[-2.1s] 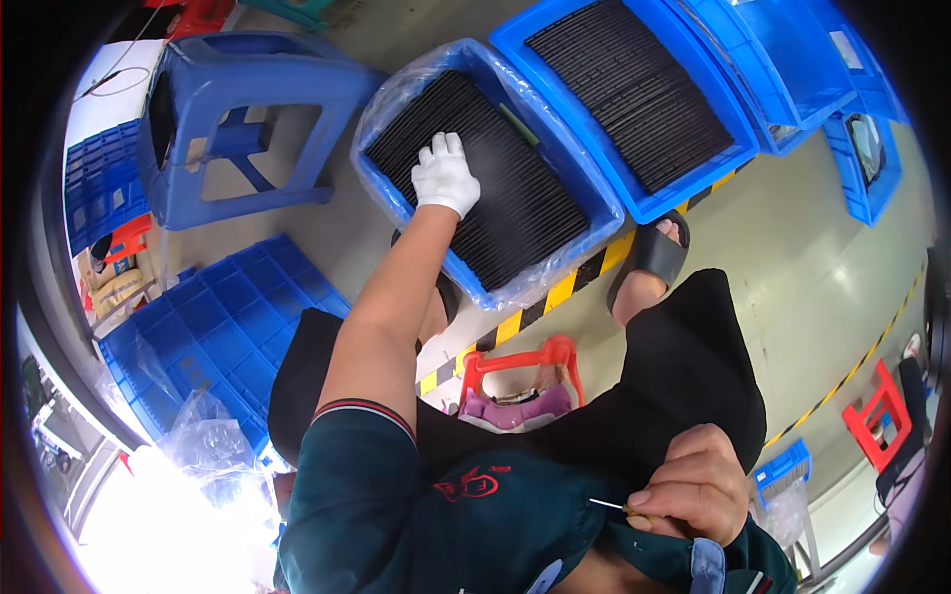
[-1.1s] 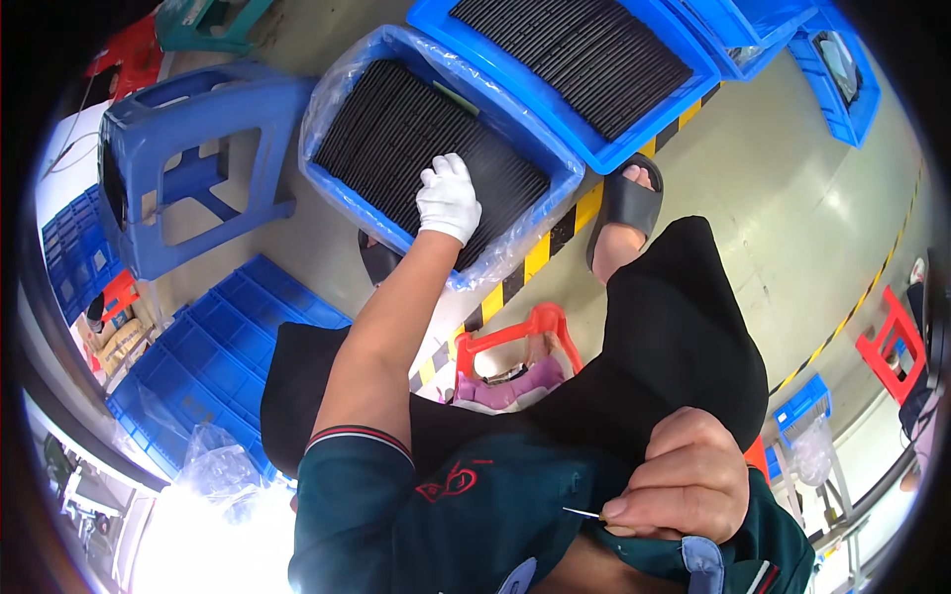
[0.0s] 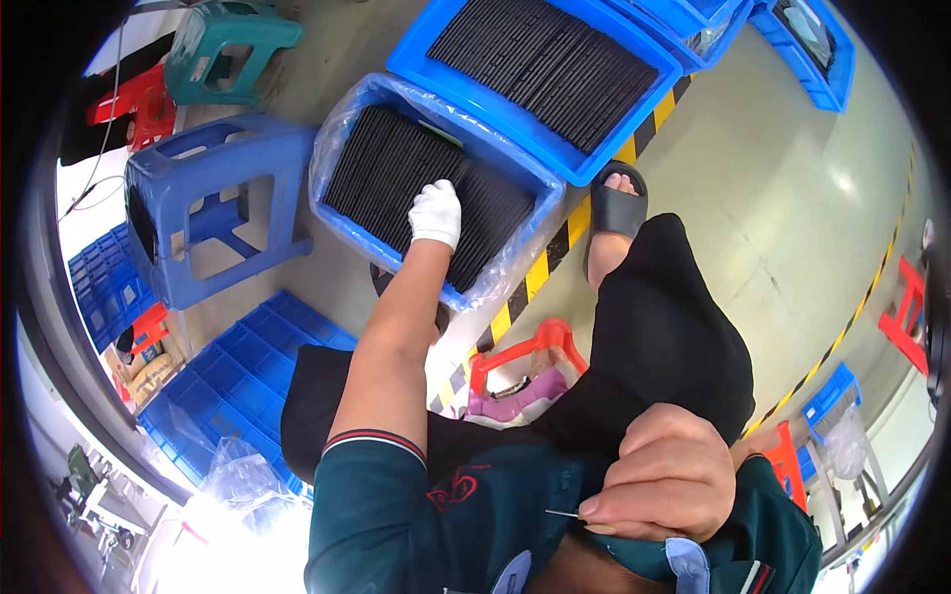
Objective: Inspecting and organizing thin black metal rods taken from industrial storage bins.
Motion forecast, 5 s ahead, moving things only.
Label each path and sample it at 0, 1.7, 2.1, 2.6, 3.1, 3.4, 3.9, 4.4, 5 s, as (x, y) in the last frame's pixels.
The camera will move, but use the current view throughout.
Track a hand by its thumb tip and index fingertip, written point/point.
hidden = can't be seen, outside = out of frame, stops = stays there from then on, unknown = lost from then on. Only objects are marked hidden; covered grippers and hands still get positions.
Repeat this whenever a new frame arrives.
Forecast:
bundle of thin black rods: (443, 190) (291, 447) (278, 445) (405, 413) (391, 418) (382, 423) (391, 414) (391, 414) (372, 391)
small thin blade tool: (574, 515) (349, 462) (228, 181) (254, 274) (238, 302) (250, 287) (263, 278) (258, 268) (239, 262)
left hand: (443, 195)/(437, 191) (276, 441)/(261, 431) (316, 484)/(305, 421) (435, 459)/(472, 395) (397, 438)/(447, 396) (391, 446)/(435, 403) (402, 440)/(445, 392) (403, 444)/(448, 393) (393, 416)/(411, 365)
right hand: (587, 525)/(589, 501) (364, 474)/(340, 455) (237, 217)/(252, 155) (246, 263)/(256, 267) (230, 298)/(240, 292) (245, 297)/(247, 274) (268, 281)/(262, 261) (266, 270)/(256, 253) (235, 279)/(237, 245)

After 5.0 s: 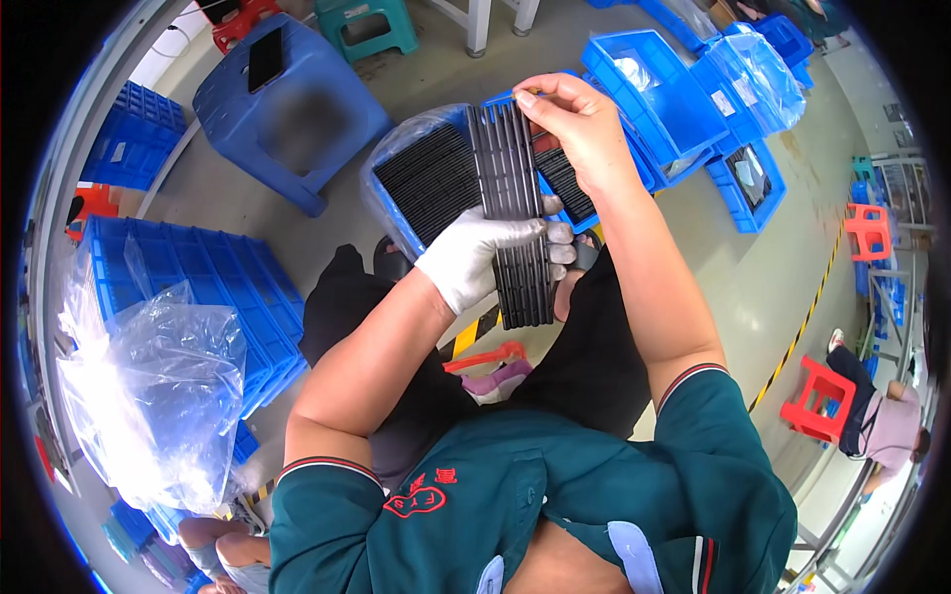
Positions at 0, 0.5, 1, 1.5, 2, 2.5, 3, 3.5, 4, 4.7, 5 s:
bundle of thin black rods: (513, 214) (513, 213) (511, 214) (510, 211) (470, 184) (466, 185) (460, 178) (460, 178) (461, 179) (453, 175) (461, 178)
small thin blade tool: (522, 94) (508, 97) (501, 99) (505, 93) (519, 133) (491, 159) (484, 146) (484, 141) (482, 147) (469, 152) (468, 146)
left hand: (540, 221)/(554, 203) (539, 222)/(553, 203) (539, 224)/(552, 204) (539, 223)/(552, 204) (501, 186)/(512, 168) (499, 190)/(502, 170) (491, 180)/(496, 162) stops
right hand: (520, 95)/(516, 89) (506, 104)/(501, 94) (501, 107)/(498, 93) (508, 98)/(503, 87) (517, 141)/(516, 134) (508, 154)/(502, 148) (498, 143)/(494, 137) (491, 149)/(489, 138) (492, 154)/(489, 142) (480, 156)/(475, 149) (480, 154)/(479, 146)

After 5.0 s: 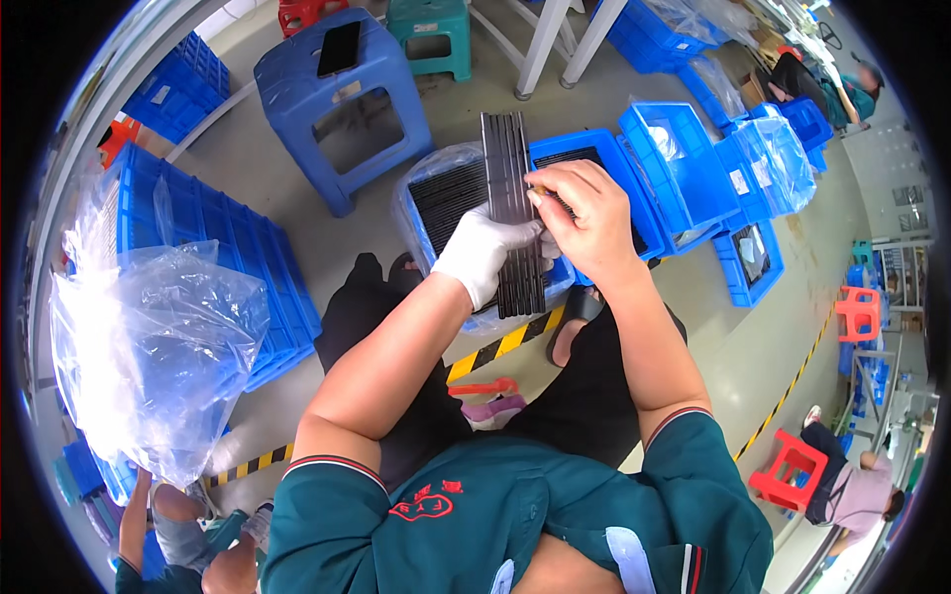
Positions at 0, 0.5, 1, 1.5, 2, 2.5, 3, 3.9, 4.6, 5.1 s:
bundle of thin black rods: (513, 212) (512, 204) (519, 209) (523, 204) (525, 206) (518, 202) (523, 203) (519, 192) (518, 191) (510, 192)
small thin blade tool: (530, 186) (526, 184) (533, 184) (533, 181) (546, 187) (527, 182) (533, 182) (528, 171) (532, 171) (509, 160)
left hand: (538, 223)/(541, 206) (540, 219)/(539, 203) (545, 219)/(545, 204) (547, 216)/(547, 200) (551, 217)/(555, 203) (545, 209)/(545, 206) (547, 215)/(546, 199) (548, 206)/(545, 190) (546, 199)/(546, 187) (537, 196)/(536, 182)
right hand: (539, 195)/(541, 188) (533, 186)/(543, 183) (539, 191)/(544, 185) (540, 186)/(543, 176) (538, 197)/(532, 181) (531, 190)/(554, 190) (537, 187)/(544, 184) (532, 172)/(552, 180) (541, 175)/(539, 169) (521, 163)/(550, 169)

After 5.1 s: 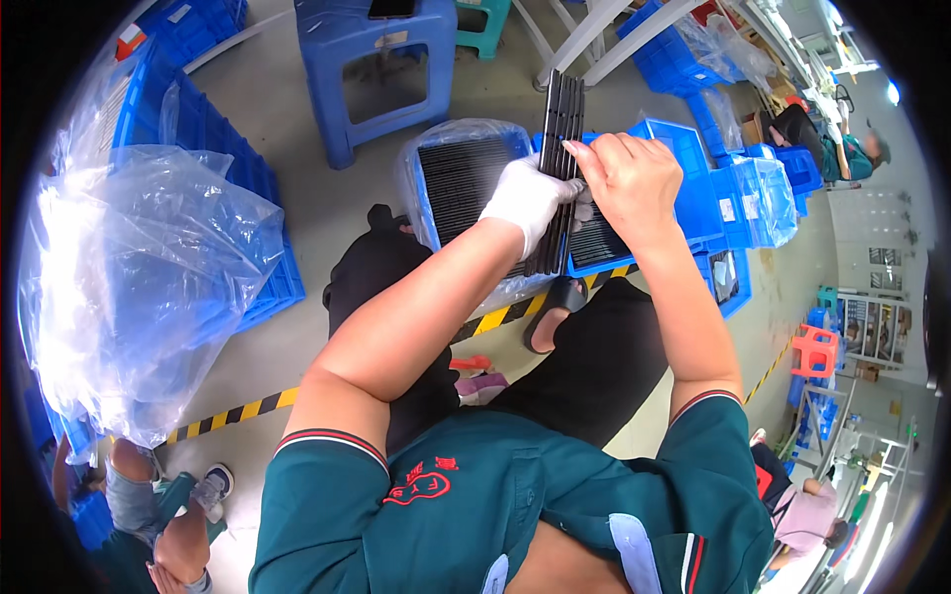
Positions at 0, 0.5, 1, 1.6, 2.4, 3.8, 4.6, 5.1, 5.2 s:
small thin blade tool: (568, 143) (572, 144) (576, 146) (568, 156) (575, 159) (576, 158) (568, 160) (559, 168) (570, 163)
left hand: (582, 182)/(581, 169) (575, 175)/(577, 163) (578, 177)/(584, 167) (581, 188)/(582, 171) (583, 196)/(587, 183) stops
right hand: (578, 148)/(603, 160) (603, 128)/(628, 138) (580, 148)/(594, 149) (571, 159)/(591, 162) (576, 164)/(590, 164) (575, 162)/(586, 161) (572, 164)/(581, 160) stops

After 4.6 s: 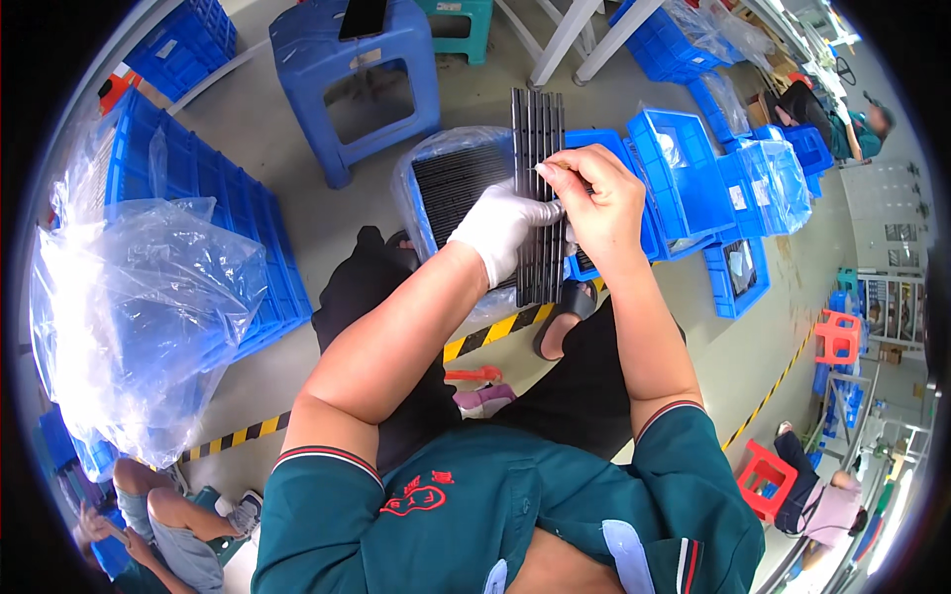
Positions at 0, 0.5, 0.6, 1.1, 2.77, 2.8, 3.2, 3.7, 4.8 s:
bundle of thin black rods: (539, 196) (537, 197) (535, 196) (536, 198) (502, 169) (502, 169) (503, 170) (500, 170) (495, 170)
left hand: (561, 204)/(566, 189) (556, 211)/(559, 193) (559, 205)/(560, 189) (556, 206)/(559, 195) (512, 145)/(529, 145) (512, 146)/(528, 145) (517, 149)/(530, 149) (513, 149)/(528, 142) (508, 144)/(523, 140)

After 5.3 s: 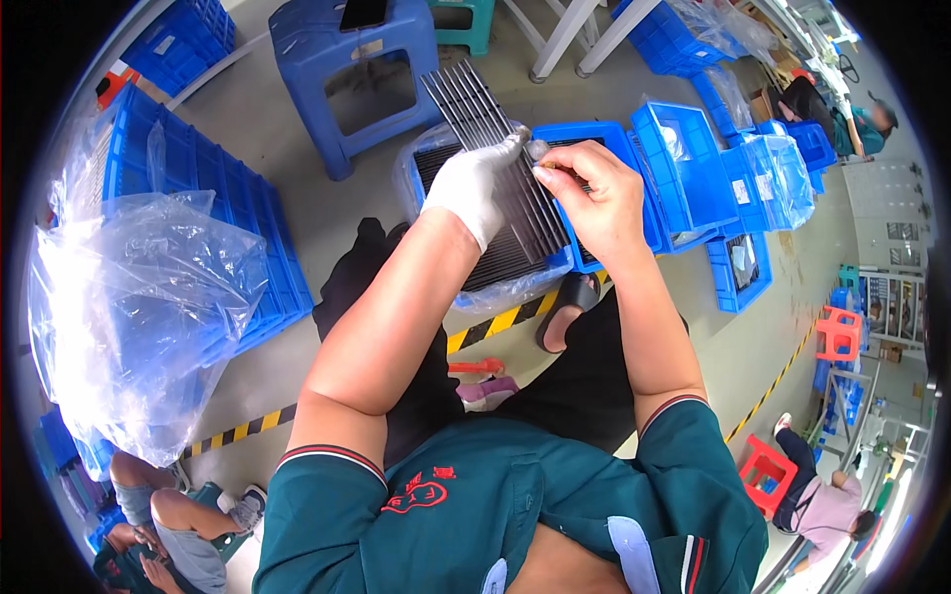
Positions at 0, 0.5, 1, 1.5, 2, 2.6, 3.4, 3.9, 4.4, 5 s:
bundle of thin black rods: (501, 159) (502, 161) (505, 158) (500, 158) (497, 157) (498, 159) (493, 163) (492, 156) (508, 175) (563, 218)
small thin blade tool: (538, 168) (531, 179) (532, 172) (525, 177) (525, 178) (523, 177) (517, 178) (539, 177) (562, 176) (642, 347)
left hand: (512, 131)/(529, 131) (514, 136)/(531, 133) (518, 131)/(533, 130) (512, 131)/(529, 134) (513, 128)/(527, 132) (514, 131)/(528, 135) (513, 135)/(525, 141) (514, 146)/(523, 142) (521, 150)/(529, 145) (582, 220)/(579, 225)
right hand: (544, 172)/(548, 161) (535, 182)/(537, 173) (536, 173)/(545, 167) (532, 178)/(540, 171) (530, 183)/(535, 174) (530, 182)/(536, 174) (524, 183)/(531, 177) (513, 200)/(518, 194) (564, 189)/(570, 180) (640, 355)/(650, 345)

